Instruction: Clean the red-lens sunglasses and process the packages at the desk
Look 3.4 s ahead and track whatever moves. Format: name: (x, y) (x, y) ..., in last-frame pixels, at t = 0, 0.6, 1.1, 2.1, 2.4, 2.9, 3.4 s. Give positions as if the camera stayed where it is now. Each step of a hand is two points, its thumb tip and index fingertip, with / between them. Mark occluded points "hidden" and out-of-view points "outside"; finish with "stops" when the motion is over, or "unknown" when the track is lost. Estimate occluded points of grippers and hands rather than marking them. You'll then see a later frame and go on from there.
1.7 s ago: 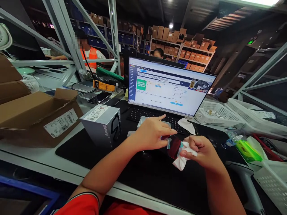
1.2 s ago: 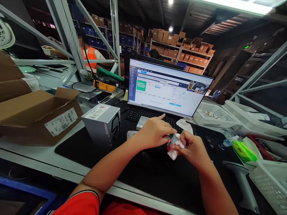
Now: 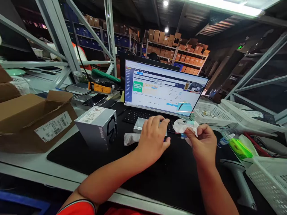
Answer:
red-lens sunglasses: (183, 118) (184, 125) (181, 124) (183, 125) (182, 126) (181, 125) (184, 137)
white cleaning tissue: (186, 127) (183, 146) (183, 136) (187, 139) (185, 133) (190, 132) (192, 131)
left hand: (167, 135)/(169, 121) (173, 139)/(177, 133) (176, 136)/(173, 135) (176, 133)/(175, 133) (177, 135)/(174, 134) (174, 133)/(173, 132) (175, 139)/(177, 137)
right hand: (186, 130)/(198, 135) (178, 137)/(195, 149) (182, 134)/(194, 146) (189, 130)/(200, 143) (188, 128)/(196, 141) (195, 128)/(205, 134) (192, 136)/(204, 141)

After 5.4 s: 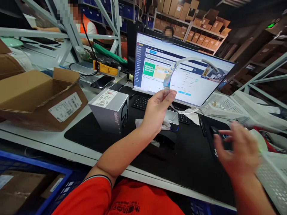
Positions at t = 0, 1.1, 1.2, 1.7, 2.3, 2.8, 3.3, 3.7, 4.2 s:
red-lens sunglasses: (173, 76) (184, 100) (191, 98) (190, 109) (192, 110) (189, 112) (208, 108) (214, 106) (211, 138)
gray drawstring pouch: (163, 125) (163, 125) (163, 125) (163, 125) (163, 125) (163, 125) (168, 127) (184, 138) (166, 137)
left hand: (175, 91)/(176, 93) (187, 116)/(189, 109) (180, 119)/(179, 112) (177, 98)/(175, 106) (182, 99)/(179, 102) (173, 105)/(172, 101) (161, 123)/(165, 123) (169, 130)/(173, 135) (172, 156)/(169, 152)
right hand: (206, 134)/(223, 124) (203, 107)/(201, 104) (208, 107)/(206, 105) (210, 112)/(205, 114) (202, 114)/(202, 115) (208, 114)/(207, 112) (226, 112)/(223, 110) (236, 114)/(230, 111) (228, 152)/(225, 147)

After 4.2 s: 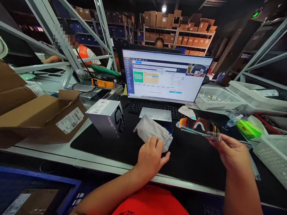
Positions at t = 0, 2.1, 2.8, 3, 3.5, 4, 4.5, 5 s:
red-lens sunglasses: (199, 127) (158, 136) (151, 139) (149, 139) (137, 136) (137, 133) hidden hidden
gray drawstring pouch: (153, 132) (121, 128) (128, 127) (125, 135) (122, 132) (124, 130) (125, 126) (133, 125)
left hand: (165, 150)/(161, 146) (136, 143)/(135, 142) (135, 136)/(135, 144) (138, 145)/(140, 151) (128, 141)/(127, 150) (129, 139)/(129, 149) (136, 137)/(138, 135) (139, 133)/(142, 131)
right hand: (214, 137)/(213, 133) (164, 141)/(165, 139) (156, 147)/(153, 144) (156, 143)/(153, 140) (147, 135)/(144, 135) (145, 134)/(141, 132) (147, 129)/(143, 135) (156, 130)/(150, 130)

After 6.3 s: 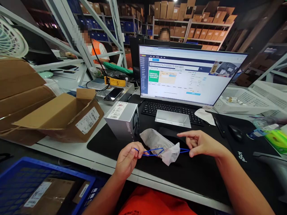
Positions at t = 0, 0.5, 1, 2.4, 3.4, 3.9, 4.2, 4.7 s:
gray drawstring pouch: (160, 146) (158, 142) (154, 141) (157, 138) (156, 147) (156, 143) (159, 144) (164, 140)
left hand: (134, 147)/(136, 158) (145, 150)/(140, 160) (129, 158)/(115, 172) (155, 145)/(156, 147) (149, 162)/(148, 164) (149, 152)/(153, 160) (155, 138)/(159, 142) (161, 132)/(163, 135)
right hand: (187, 155)/(176, 137) (179, 125)/(176, 128) (183, 123)/(182, 123) (158, 147)/(158, 132) (182, 126)/(182, 125) (191, 116)/(188, 112) (169, 131)/(166, 130) (173, 140)/(165, 133)

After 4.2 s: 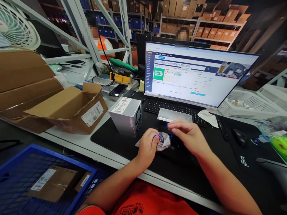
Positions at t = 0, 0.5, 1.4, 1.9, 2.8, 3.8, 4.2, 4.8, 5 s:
gray drawstring pouch: (161, 141) (166, 138) (188, 120) (202, 112) (167, 146) (173, 151) (175, 148) hidden hidden
black zippered glasses case: (174, 143) (174, 143) (174, 143) (174, 143) (169, 151) (174, 154) (175, 153) (181, 153) (174, 149)
left hand: (157, 135)/(160, 140) (163, 130)/(164, 133) (161, 141)/(161, 129) (164, 160)/(171, 161) (164, 162)/(163, 157) (164, 161)/(164, 157) (166, 161)/(169, 140) (167, 158)/(174, 141) (164, 153)/(170, 137)
right hand: (172, 129)/(168, 128) (175, 138)/(167, 131) (192, 128)/(195, 113) (200, 121)/(197, 107) (180, 148)/(167, 139) (182, 151)/(186, 157) (180, 167)/(182, 158) (186, 166)/(194, 146) (190, 165)/(189, 144)

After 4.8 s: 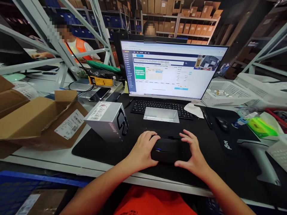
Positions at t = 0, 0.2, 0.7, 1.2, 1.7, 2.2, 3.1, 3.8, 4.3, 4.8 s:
black zippered glasses case: (169, 150) (164, 146) (160, 153) (154, 160) (145, 178) (150, 175) (145, 184) (171, 171) (184, 162) (218, 146)
open silver box tray: (161, 115) (161, 115) (161, 115) (161, 115) (161, 115) (161, 115) (161, 115) (161, 115) (161, 115) (164, 133)
left hand: (155, 157)/(161, 139) (152, 153)/(156, 136) (155, 166)/(159, 153) (155, 168)/(155, 151) (154, 168)/(164, 147) (155, 164)/(169, 146) (154, 169)/(152, 139) (152, 171)/(169, 144) (167, 155)/(170, 132) (151, 142)/(151, 146)
right hand: (174, 161)/(180, 141) (179, 159)/(177, 139) (179, 155)/(173, 146) (179, 155)/(181, 163) (156, 158)/(165, 168) (168, 146)/(174, 158) (164, 161)/(166, 174) (180, 127)/(180, 132) (198, 153)/(207, 132) (234, 150)/(245, 129)

